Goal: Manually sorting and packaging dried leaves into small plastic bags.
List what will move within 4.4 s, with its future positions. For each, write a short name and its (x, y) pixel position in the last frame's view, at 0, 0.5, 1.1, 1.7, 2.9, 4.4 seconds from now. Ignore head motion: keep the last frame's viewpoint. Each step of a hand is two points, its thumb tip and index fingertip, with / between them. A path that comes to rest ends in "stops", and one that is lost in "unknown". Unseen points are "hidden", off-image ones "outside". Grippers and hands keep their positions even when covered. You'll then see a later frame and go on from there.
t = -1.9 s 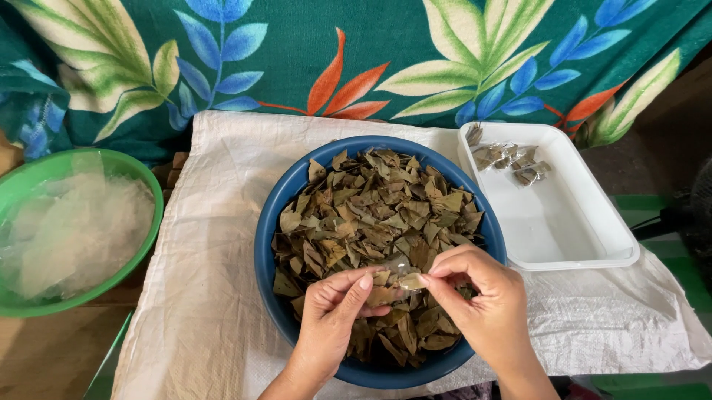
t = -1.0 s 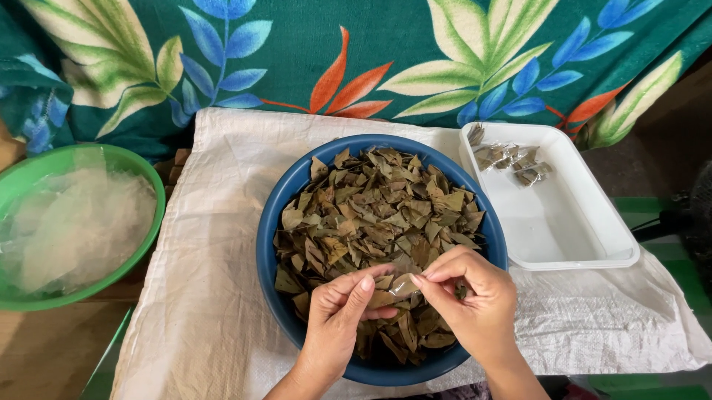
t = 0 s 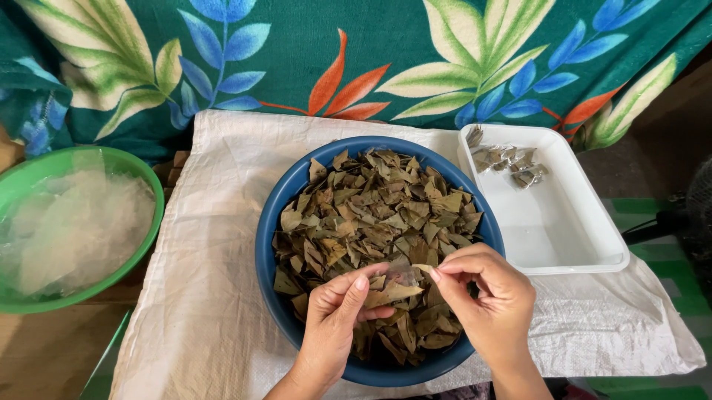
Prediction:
small clear plastic bag of leaves: (389, 286) (392, 292) (386, 284) (388, 284) (408, 314) (381, 281)
pale dried leaf piece: (422, 269) (407, 282) (398, 276) (413, 284) hidden hidden
left hand: (365, 278)/(387, 265) (376, 284)/(396, 272) (363, 278)/(387, 262) (369, 281)/(395, 265) (401, 308)/(412, 286) (369, 285)/(371, 269)
right hand: (433, 271)/(439, 272) (408, 280)/(418, 280) (419, 276)/(406, 266) (432, 282)/(430, 279) (414, 314)/(401, 286) (431, 278)/(420, 276)

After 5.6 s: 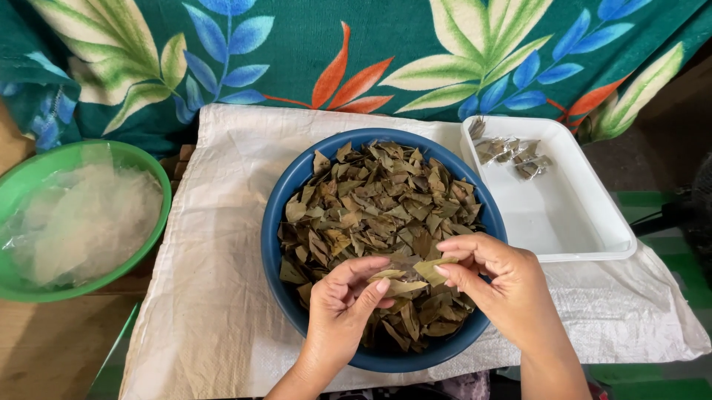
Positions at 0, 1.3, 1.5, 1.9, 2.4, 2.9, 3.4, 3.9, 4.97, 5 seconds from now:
small clear plastic bag of leaves: (395, 279) (351, 261) (339, 252) (343, 254) (350, 255) (371, 265) (391, 280) (393, 289) (387, 299) (387, 297)
olive dried leaf piece: hidden hidden hidden hidden (410, 216) (422, 244) (408, 265) (402, 279) hidden hidden
left hand: (386, 282)/(387, 262) (350, 265)/(353, 248) (336, 260)/(337, 237) (332, 257)/(336, 239) (340, 260)/(345, 239) (367, 269)/(370, 242) (384, 287)/(387, 252) (392, 290)/(398, 279) (413, 310)/(386, 239) (413, 312)/(388, 241)
right hand: (439, 272)/(437, 249) (445, 246)/(435, 239) (422, 257)/(411, 249) (428, 217)/(401, 214) (407, 216)/(408, 214) (423, 250)/(418, 228) (410, 264)/(420, 262) (399, 291)/(403, 285) (404, 292)/(402, 289) (405, 292)/(402, 287)

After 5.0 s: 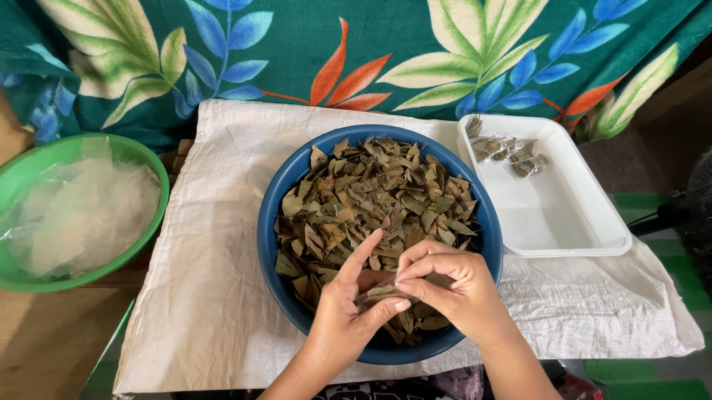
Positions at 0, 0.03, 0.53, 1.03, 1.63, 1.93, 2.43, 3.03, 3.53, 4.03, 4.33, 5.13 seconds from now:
small clear plastic bag of leaves: (380, 292) (381, 290) (345, 263) (324, 245) (333, 246) (338, 246) (353, 250) (374, 263) (376, 261) (384, 267) (385, 271) (377, 292)
pale pointed dried leaf piece: hidden hidden hidden hidden hidden hidden (402, 246) (389, 259) (406, 253) (419, 246) (406, 265) hidden
left hand: (406, 304)/(381, 233) (406, 306)/(383, 235) (338, 266)/(346, 259) (313, 254)/(301, 250) (329, 260)/(330, 246) (330, 259)/(332, 246) (345, 261)/(350, 247) (386, 271)/(386, 262) (383, 272)/(382, 256) (388, 289)/(367, 227) (390, 292)/(374, 230) (397, 300)/(355, 227)
right hand: (398, 286)/(395, 282) (399, 286)/(396, 281) (416, 230)/(407, 216) (379, 232)/(367, 230) (381, 231)/(380, 232) (372, 248)/(354, 234) (410, 237)/(410, 236) (393, 262)/(391, 257) (419, 255)/(417, 254) (430, 250)/(432, 239) (415, 265)/(413, 259) (395, 291)/(393, 256)

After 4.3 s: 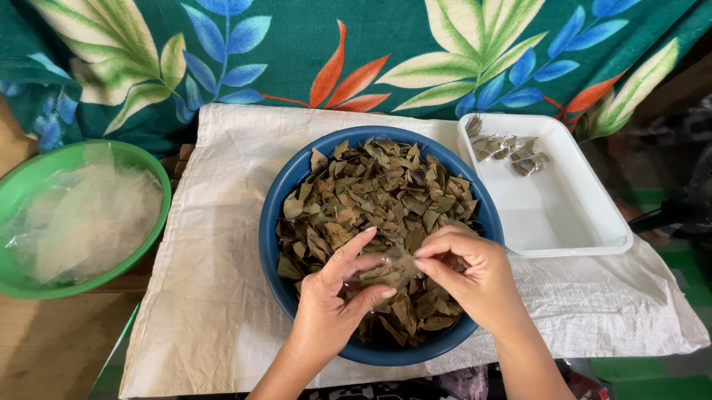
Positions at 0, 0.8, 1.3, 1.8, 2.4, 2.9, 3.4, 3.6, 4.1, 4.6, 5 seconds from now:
small clear plastic bag of leaves: (385, 271) (377, 292) (385, 281) (394, 296) (391, 281) (393, 296) (378, 269) (387, 274) (343, 245) (354, 246) (367, 245)
tan dried leaf piece: hidden hidden hidden hidden hidden hidden hidden hidden hidden (411, 260) (410, 244)
left hand: (390, 292)/(373, 230) (397, 300)/(354, 228) (390, 293)/(387, 260) (386, 290)/(393, 271) (387, 287)/(392, 264) (394, 298)/(397, 276) (374, 269)/(369, 269) (385, 284)/(386, 275) (339, 258)/(338, 237) (346, 268)/(362, 256) (369, 271)/(374, 255)
right hand: (414, 264)/(413, 259) (395, 291)/(392, 256) (408, 277)/(417, 276) (404, 291)/(417, 297) (397, 284)/(409, 284) (391, 286)/(411, 280) (385, 281)/(383, 259) (403, 267)/(401, 267) (429, 253)/(411, 251) (424, 270)/(416, 255) (427, 246)/(423, 237)

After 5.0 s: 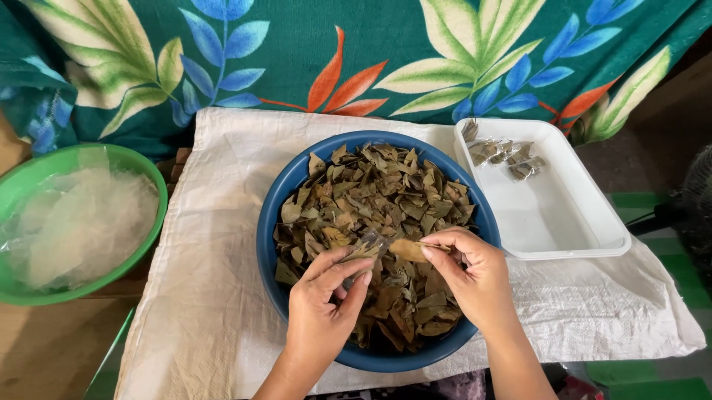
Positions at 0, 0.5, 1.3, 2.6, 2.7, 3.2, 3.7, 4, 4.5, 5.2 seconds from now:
small clear plastic bag of leaves: (365, 251) (369, 251) (372, 283) (369, 255) (365, 258) (371, 268) (376, 281) stops
tan dried leaf piece: (407, 250) (386, 265) (390, 271) (403, 247) (416, 240) (400, 257) (392, 276) (393, 277) (393, 285) (398, 283)
left hand: (366, 277)/(372, 262) (373, 270)/(383, 257) (380, 277)/(392, 278) (366, 277)/(371, 262) (364, 275)/(356, 235) (374, 283)/(361, 234) (377, 282)/(372, 238) (378, 285)/(373, 239) (372, 283)/(368, 239) (384, 291)/(374, 241)
right hand: (425, 252)/(420, 243) (391, 260)/(397, 257) (384, 275)/(384, 260) (413, 252)/(418, 247) (426, 245)/(433, 231) (409, 255)/(415, 252) (403, 270)/(399, 267) (400, 271)/(402, 268) (405, 279)/(411, 272) (411, 276)/(419, 270)

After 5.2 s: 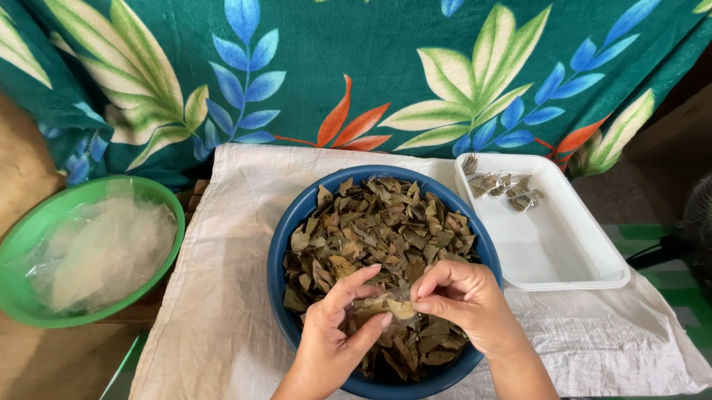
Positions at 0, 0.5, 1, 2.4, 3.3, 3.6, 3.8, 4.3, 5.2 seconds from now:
small clear plastic bag of leaves: (385, 306) (384, 309) (383, 311) (381, 317) (500, 186) (478, 180) stops
left hand: (388, 317)/(379, 269) (389, 316)/(384, 266) (392, 325)/(375, 263) (394, 333)/(369, 263) (349, 307)/(326, 254) (353, 308)/(336, 261) (352, 307)/(335, 259) (357, 307)/(343, 259) (122, 235)/(132, 240)
right hand: (414, 303)/(421, 297) (409, 305)/(417, 299) (406, 306)/(417, 302) (385, 315)/(398, 307) (510, 183)/(507, 176) (479, 178)/(472, 178) (477, 171)/(470, 171) (428, 259)/(421, 240) (422, 308)/(425, 309)

